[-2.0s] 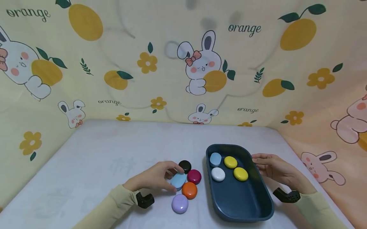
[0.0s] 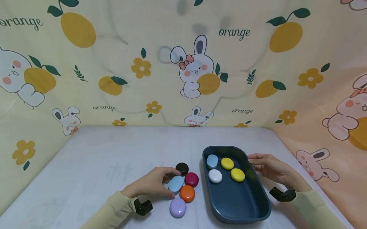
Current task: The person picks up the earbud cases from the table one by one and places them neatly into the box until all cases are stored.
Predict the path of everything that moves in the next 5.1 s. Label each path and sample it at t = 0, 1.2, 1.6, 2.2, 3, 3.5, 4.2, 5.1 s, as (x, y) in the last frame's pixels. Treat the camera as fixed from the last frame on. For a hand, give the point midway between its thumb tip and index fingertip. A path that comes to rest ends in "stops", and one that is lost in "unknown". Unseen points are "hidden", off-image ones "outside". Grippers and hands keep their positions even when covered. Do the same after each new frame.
light blue oval earbud case: (176, 184) (187, 170) (213, 169) (227, 187) stops
left hand: (182, 185) (194, 171) (219, 172) (231, 174) (187, 183) (183, 199) (185, 207) (186, 209)

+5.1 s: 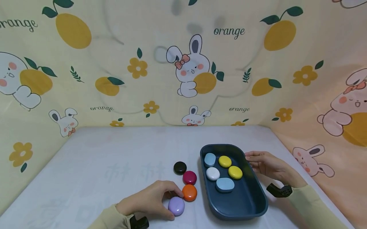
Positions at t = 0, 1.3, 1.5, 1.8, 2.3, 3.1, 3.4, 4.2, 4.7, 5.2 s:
lavender round earbud case: (176, 206) (176, 204) (176, 203) (176, 202) (175, 200) (183, 184) (198, 173) (233, 185) (243, 193) (243, 193)
left hand: (184, 207) (183, 205) (183, 204) (182, 202) (182, 201) (190, 184) (204, 174) (240, 185) (242, 176) (202, 151)

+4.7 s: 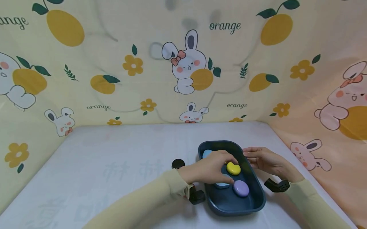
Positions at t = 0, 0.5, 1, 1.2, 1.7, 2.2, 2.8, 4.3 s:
left hand: (239, 172) (199, 149) (182, 152) (180, 154) (179, 158) (180, 161) (183, 164) (182, 160)

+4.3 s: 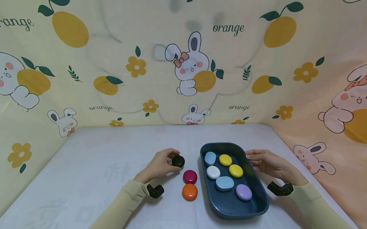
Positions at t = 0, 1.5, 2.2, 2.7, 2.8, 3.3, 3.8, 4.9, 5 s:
black round earbud case: (178, 162) (195, 158) (223, 182) (225, 205) stops
left hand: (184, 162) (201, 159) (227, 183) (223, 171) (215, 163) (191, 166) (196, 172) (195, 174) (194, 174)

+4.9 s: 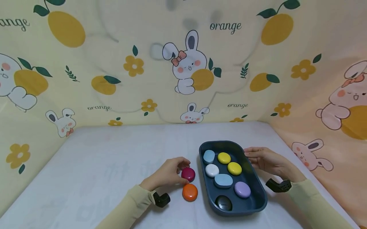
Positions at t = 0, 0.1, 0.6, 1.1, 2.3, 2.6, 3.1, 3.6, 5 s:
magenta round earbud case: (188, 174) (188, 174) (188, 175) (188, 173) (188, 170) (188, 170) (194, 166) (219, 161) (222, 167)
left hand: (194, 172) (193, 173) (194, 172) (194, 171) (194, 171) (194, 170) (200, 167) (224, 160) (210, 146)

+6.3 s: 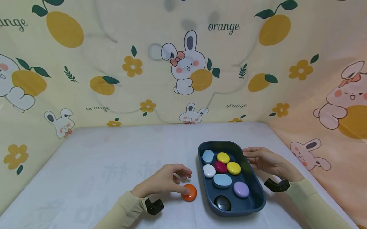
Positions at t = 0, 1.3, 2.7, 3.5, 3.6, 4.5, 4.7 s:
orange round earbud case: (189, 193) (189, 192) (189, 188) (204, 166) (210, 168) (227, 178) (229, 181)
left hand: (194, 182) (197, 188) (197, 186) (211, 164) (217, 167) (234, 177) (236, 179)

